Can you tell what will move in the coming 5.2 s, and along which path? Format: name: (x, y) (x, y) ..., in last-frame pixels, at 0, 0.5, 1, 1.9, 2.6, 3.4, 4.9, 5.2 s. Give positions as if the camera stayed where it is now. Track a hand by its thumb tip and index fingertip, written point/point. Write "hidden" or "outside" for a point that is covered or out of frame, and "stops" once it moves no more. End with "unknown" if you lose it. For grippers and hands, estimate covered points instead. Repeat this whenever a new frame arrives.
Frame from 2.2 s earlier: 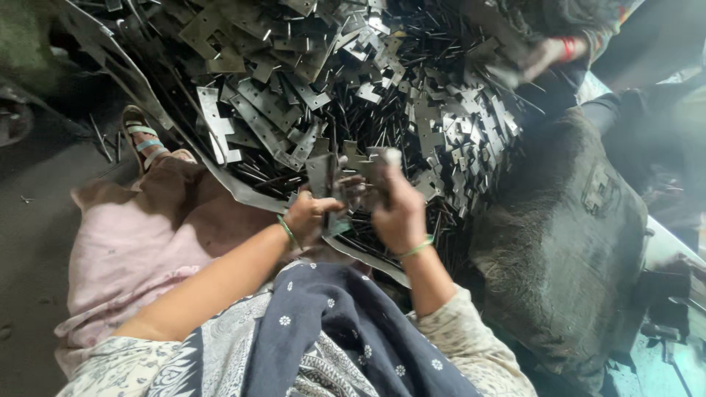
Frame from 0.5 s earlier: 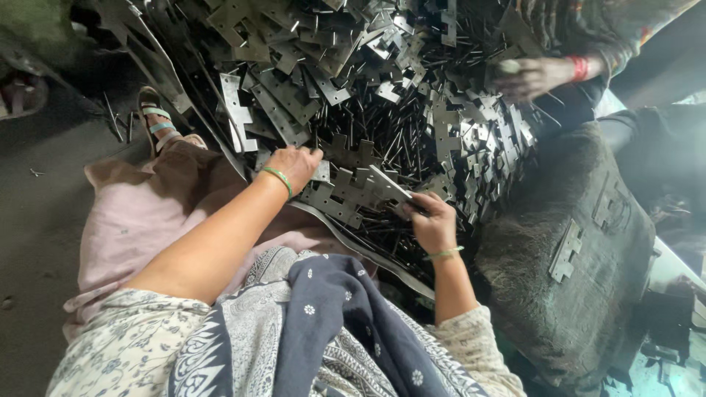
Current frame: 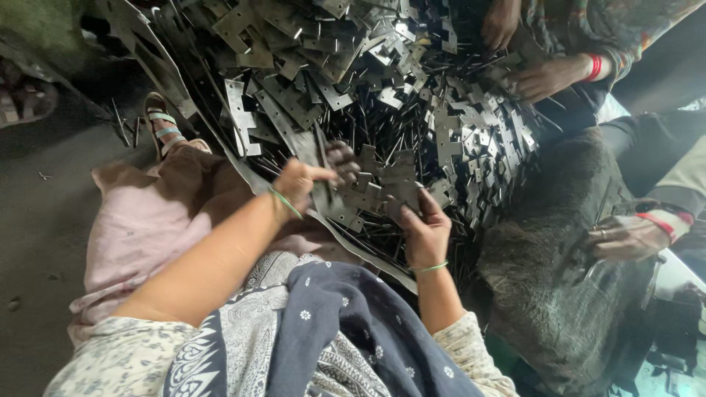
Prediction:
grey hinge leaf: (317, 165) (457, 196) (562, 252) (556, 252) (556, 252) hidden hidden hidden
dark hinge leaf: (397, 185) (466, 195) (570, 256) (565, 257) (565, 257) hidden hidden hidden
shiny hinge leaf: (276, 119) (276, 119) (294, 137) (289, 160) (273, 144) (593, 226) (548, 248) (548, 248)
dark hinge leaf: hidden hidden hidden (421, 187) (404, 185) (597, 229) (557, 252) (557, 252)
grey hinge leaf: hidden hidden hidden hidden (362, 194) (362, 194) (351, 178) (339, 138)
left hand: (333, 170)/(342, 150) (326, 174)/(332, 153) (296, 143)/(298, 143) (279, 158)/(275, 154) (298, 133)/(304, 129) (298, 171)/(304, 151) (342, 192)/(345, 177) (354, 144)/(354, 134)
right hand: (404, 209)/(413, 184) (472, 218)/(477, 199) (522, 224)/(541, 207) (421, 179)/(421, 169) (415, 193)/(428, 159) (570, 248)/(604, 233) (437, 217)/(432, 200) (443, 213)/(449, 193)

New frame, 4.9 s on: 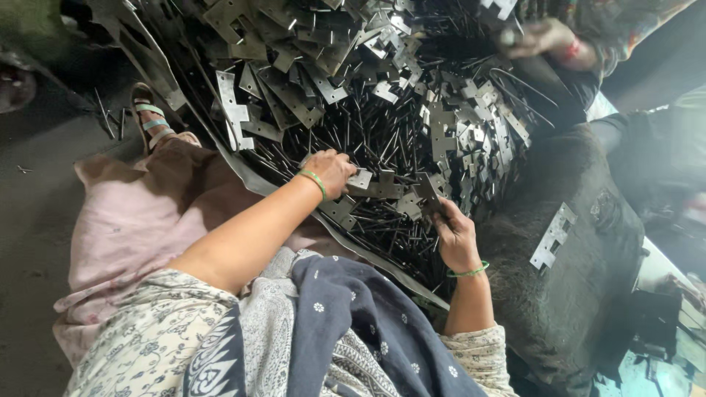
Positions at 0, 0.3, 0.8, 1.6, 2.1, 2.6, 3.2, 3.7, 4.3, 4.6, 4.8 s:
grey hinge leaf: (353, 176) (344, 137) (366, 186) (469, 232) (552, 268) (552, 268) hidden hidden hidden hidden hidden
dark hinge leaf: (428, 196) (440, 200) (376, 192) (478, 236) (559, 271) (559, 271) hidden hidden hidden hidden hidden
bright steel hinge leaf: (233, 110) (233, 110) (233, 110) hidden hidden (313, 136) (325, 177) (310, 166) (424, 201) (531, 246) (578, 266)
grey hinge leaf: (340, 212) (340, 212) (340, 212) (340, 212) (379, 215) (426, 218) (415, 216) (411, 210) (433, 203) (537, 249) (585, 270)
left hand: (343, 190)/(346, 176) (356, 143)/(356, 133) (392, 194)/(381, 188) (234, 119)/(215, 106) (252, 119)/(229, 84) (302, 114)/(299, 93) (323, 181)/(318, 176) (318, 159)/(327, 157) (337, 168)/(341, 147) (295, 121)/(300, 111) (305, 123)/(306, 123)
right hand: (437, 217)/(432, 200) (443, 213)/(449, 193) (382, 229)/(387, 191) (525, 231)/(540, 217) (330, 201)/(298, 175) (421, 227)/(428, 211) (438, 246)/(428, 225) (411, 227)/(417, 203) (444, 227)/(445, 204) (580, 276)/(612, 264) (559, 273)/(582, 260)

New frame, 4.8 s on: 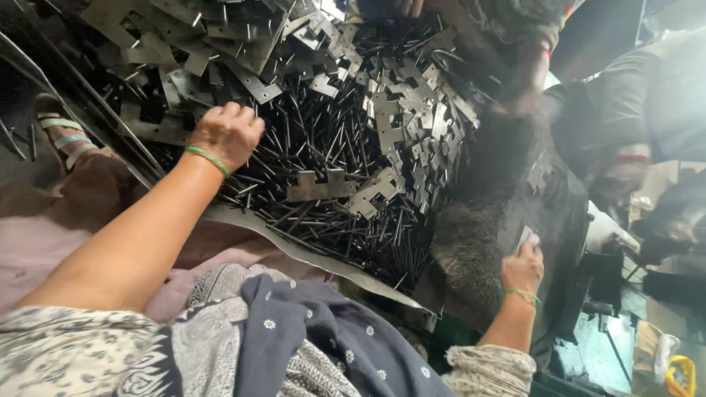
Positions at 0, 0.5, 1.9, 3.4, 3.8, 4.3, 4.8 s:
bright steel hinge leaf: (523, 241) (514, 254) hidden hidden hidden hidden hidden
grey hinge leaf: (529, 244) (521, 257) hidden hidden hidden hidden hidden
dark hinge leaf: hidden (249, 150) (313, 214) (517, 262) (517, 262) hidden hidden
pale steel hinge leaf: (374, 193) (373, 195) (323, 217) (524, 264) (524, 264) hidden hidden
shiny hinge leaf: hidden hidden hidden (204, 103) (303, 174) (301, 208) (512, 194)
grey hinge leaf: hidden hidden hidden (407, 172) (409, 218) (334, 196) (521, 191)
left hand: (248, 130)/(249, 130) (271, 145)/(267, 92) (331, 196)/(324, 186) (248, 137)/(247, 107) (296, 171)/(301, 166) (299, 178)/(315, 179) (249, 173)/(228, 141)
right hand: (513, 246)/(532, 231) (389, 190)/(395, 180) (354, 222)/(354, 189) (409, 164)/(418, 136) (440, 201)/(444, 189) (343, 219)/(346, 182) (498, 216)/(508, 200)

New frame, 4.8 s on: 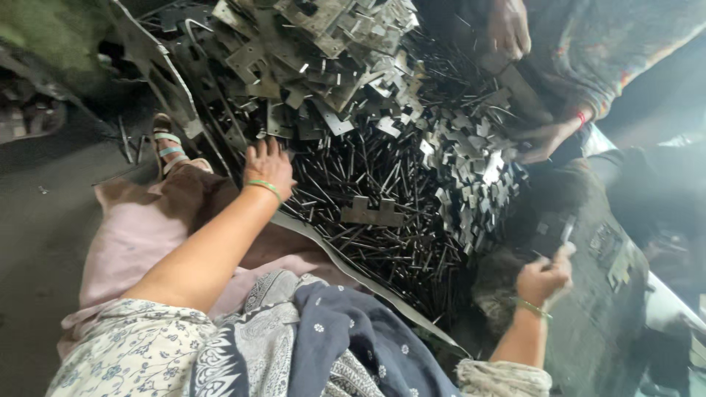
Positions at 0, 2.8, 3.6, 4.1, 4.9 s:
bent wire hook: (215, 83) hidden hidden hidden (268, 114)
shiny hinge leaf: hidden (295, 209) (560, 291) (560, 291) hidden
grey hinge leaf: hidden (399, 237) (570, 296) (570, 296) hidden
left hand: (297, 186)/(283, 154) (307, 189)/(314, 193) (281, 188)/(289, 183) (184, 193)/(202, 186) (218, 200)/(224, 191)
right hand: (538, 258)/(550, 243) (416, 256)/(412, 239) (573, 333)/(577, 324) (448, 223)/(447, 202) (291, 161)/(292, 148)

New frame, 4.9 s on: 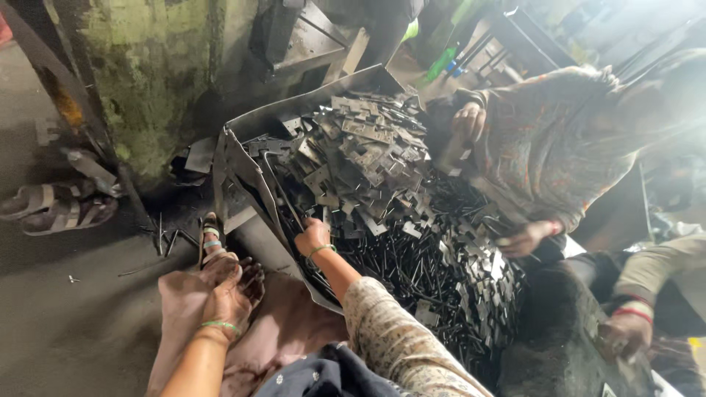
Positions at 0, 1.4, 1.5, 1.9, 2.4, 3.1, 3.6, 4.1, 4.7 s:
bent wire hook: (285, 193) (394, 119) (393, 123) (379, 172) (368, 215) (339, 172) (320, 171) stops
large grey hinge leaf: hidden hidden hidden hidden hidden hidden (334, 245) (367, 253) (345, 258)
left hand: (237, 265)/(243, 258) (242, 270)/(248, 266) (240, 269)/(247, 265) (238, 260)/(244, 255) (286, 266)/(271, 240) (324, 281)/(329, 270) (322, 252)/(330, 248) (334, 253)/(328, 227) (339, 265)/(345, 242)
right hand: (302, 233)/(303, 221) (390, 147)/(410, 136) (389, 156)/(401, 151) (366, 214)/(399, 188) (371, 266)/(391, 231) (358, 205)/(369, 163) (439, 333)/(449, 315) (423, 308)/(427, 299) (414, 294)/(402, 271)

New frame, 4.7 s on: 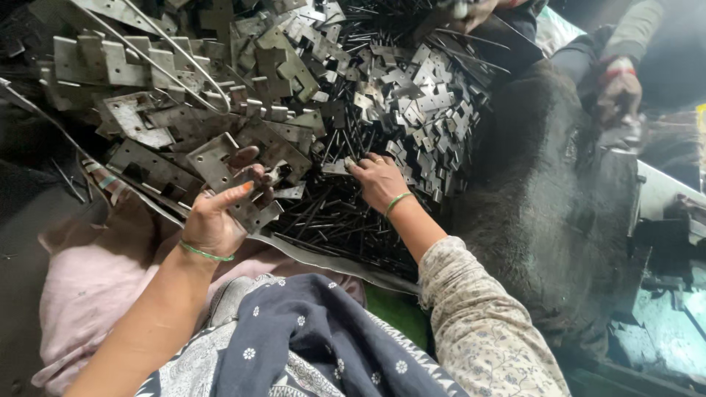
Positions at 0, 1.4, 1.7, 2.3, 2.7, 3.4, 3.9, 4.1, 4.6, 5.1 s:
large grey hinge leaf: (234, 182) (538, 207) (542, 223) (542, 223) hidden hidden hidden hidden hidden hidden
shiny hinge leaf: hidden hidden hidden (303, 172) (251, 185) (316, 213) (335, 195) (451, 192) (534, 214) (542, 231)
dark hinge leaf: hidden hidden hidden (413, 194) (394, 200) (349, 213) (344, 196) (457, 193) (543, 218) hidden
pale steel hinge leaf: hidden hidden hidden hidden hidden hidden hidden hidden (293, 155) (234, 160)
left hand: (246, 187)/(250, 154) (245, 130)/(240, 117) (268, 143)/(249, 110) (301, 178)/(308, 169) (215, 137)/(230, 135) (326, 188)/(341, 201) (347, 200)/(344, 189) (321, 190)/(309, 163) (285, 157)/(294, 153) (209, 117)/(227, 103)
right hand: (371, 184)/(351, 163) (530, 223)/(538, 208) (413, 163)/(434, 167) (420, 211)/(421, 201) (399, 229)/(427, 203) (368, 236)/(363, 204) (360, 221)/(360, 191) (463, 204)/(458, 182) (505, 194)/(519, 177) (435, 164)/(436, 129)

